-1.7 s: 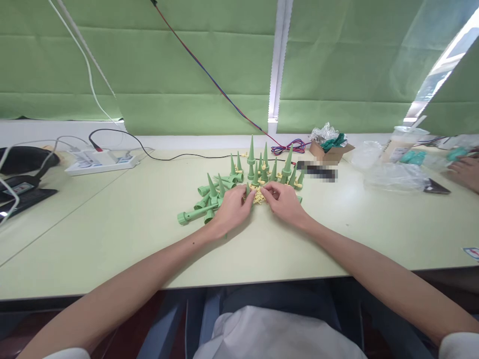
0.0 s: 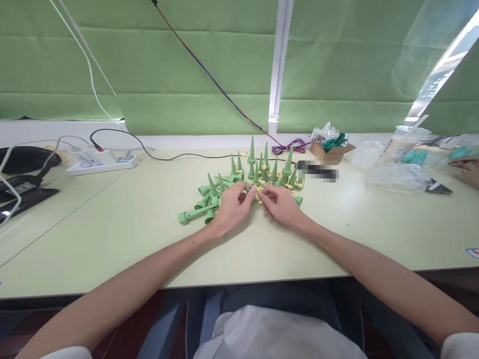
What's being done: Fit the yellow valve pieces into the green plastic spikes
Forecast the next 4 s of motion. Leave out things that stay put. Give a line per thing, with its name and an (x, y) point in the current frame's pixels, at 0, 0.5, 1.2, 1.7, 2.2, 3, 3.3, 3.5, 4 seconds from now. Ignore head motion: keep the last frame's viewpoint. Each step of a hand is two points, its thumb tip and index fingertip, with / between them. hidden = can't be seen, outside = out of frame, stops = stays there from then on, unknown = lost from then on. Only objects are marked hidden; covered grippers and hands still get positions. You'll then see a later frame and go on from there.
green plastic spike: (250, 191) (252, 190) (257, 187) (260, 194) (262, 196) (262, 197) (261, 195) (261, 194) (261, 189)
yellow valve piece: (259, 192) (263, 193) (265, 187) (265, 187) (264, 186) (267, 187) (267, 187) (267, 187) hidden
left hand: (258, 188)/(253, 197) (262, 194)/(258, 196) (255, 188)/(251, 186) (259, 187)/(256, 184) (263, 198)/(259, 190) (260, 199)/(263, 195) (259, 197)/(262, 194) (259, 198)/(262, 195) (265, 201)/(263, 187)
right hand: (257, 194)/(263, 203) (256, 192)/(264, 203) (264, 182)/(269, 194) (265, 183)/(269, 194) (263, 184)/(269, 194) (264, 183)/(274, 197) (266, 179)/(274, 198) (265, 181)/(278, 200) (268, 179)/(273, 198)

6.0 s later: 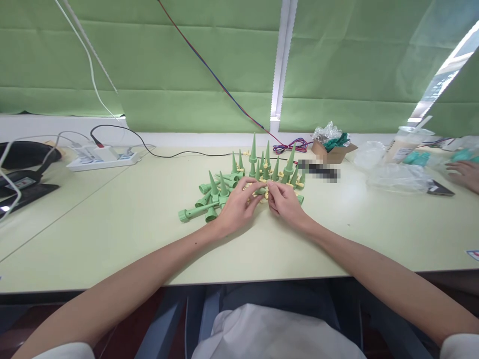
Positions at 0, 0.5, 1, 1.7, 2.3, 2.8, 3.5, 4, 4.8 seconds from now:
left hand: (261, 196)/(268, 187) (262, 186)/(257, 198) (265, 192)/(257, 197) (263, 195)/(261, 185) (254, 179)/(259, 206) (261, 186)/(261, 203) (267, 198)/(265, 200) (262, 199)/(266, 199) (260, 186)/(257, 202)

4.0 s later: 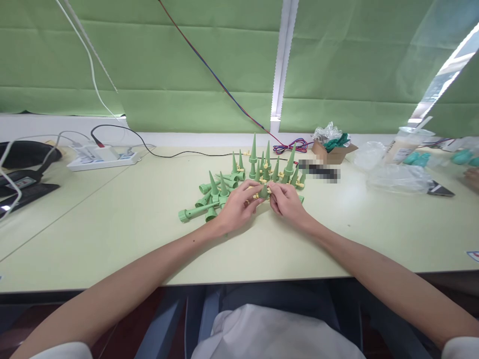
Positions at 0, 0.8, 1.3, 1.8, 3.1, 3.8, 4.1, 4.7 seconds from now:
left hand: (262, 199)/(266, 199) (260, 186)/(257, 202) (264, 191)/(257, 198) (265, 198)/(262, 191) (266, 195)/(263, 192) (261, 191)/(259, 183) (259, 182)/(257, 197) (265, 190)/(262, 198)
right hand: (268, 180)/(277, 204) (268, 182)/(270, 197) (269, 183)/(270, 198) (270, 181)/(277, 203) (270, 182)/(272, 197) stops

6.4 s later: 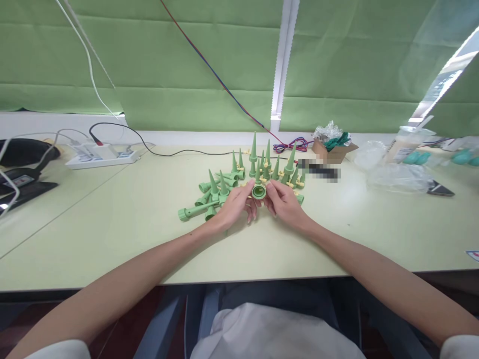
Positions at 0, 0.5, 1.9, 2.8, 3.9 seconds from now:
left hand: (258, 180)/(261, 205) (260, 185)/(261, 199) (261, 191)/(260, 185) (267, 194)/(257, 199) (261, 198)/(261, 190)

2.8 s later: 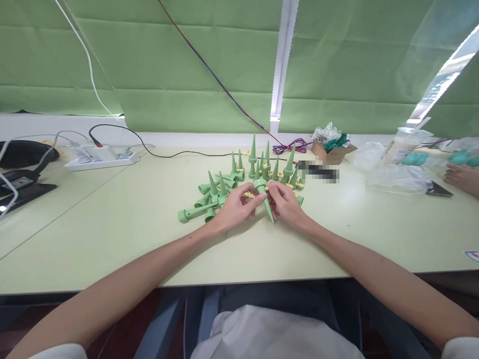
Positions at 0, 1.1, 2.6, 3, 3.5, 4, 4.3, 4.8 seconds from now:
green plastic spike: (265, 198) (260, 192) stops
left hand: (267, 196)/(257, 201) (261, 200)/(261, 192) (265, 195)/(258, 202) (264, 198)/(261, 198) (262, 199)/(265, 198) (264, 195)/(258, 206) (266, 196)/(260, 207) (267, 195)/(264, 204)
right hand: (268, 183)/(271, 199) (266, 183)/(271, 205) (267, 185)/(269, 199) (266, 184)/(274, 205) (267, 183)/(276, 212) (265, 185)/(273, 210) stops

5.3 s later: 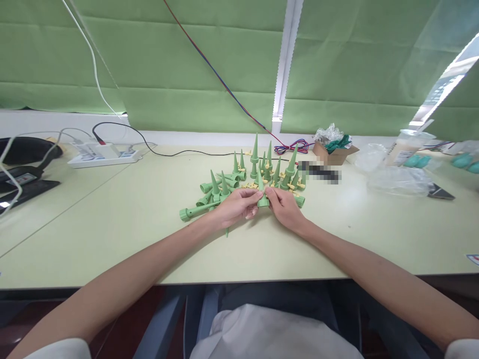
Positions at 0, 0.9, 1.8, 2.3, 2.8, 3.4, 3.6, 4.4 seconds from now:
left hand: (268, 192)/(264, 202) (264, 187)/(265, 201) (263, 188)/(271, 195) (265, 191)/(265, 204) (267, 192)/(263, 206) (262, 185)/(267, 198) (262, 185)/(261, 196) (257, 193)/(251, 197)
right hand: (266, 188)/(273, 204) (255, 198)/(272, 208) (255, 202)/(272, 212) (254, 203)/(269, 215) (254, 204)/(269, 215) (253, 203)/(269, 214) (255, 200)/(273, 211) (268, 188)/(267, 192)

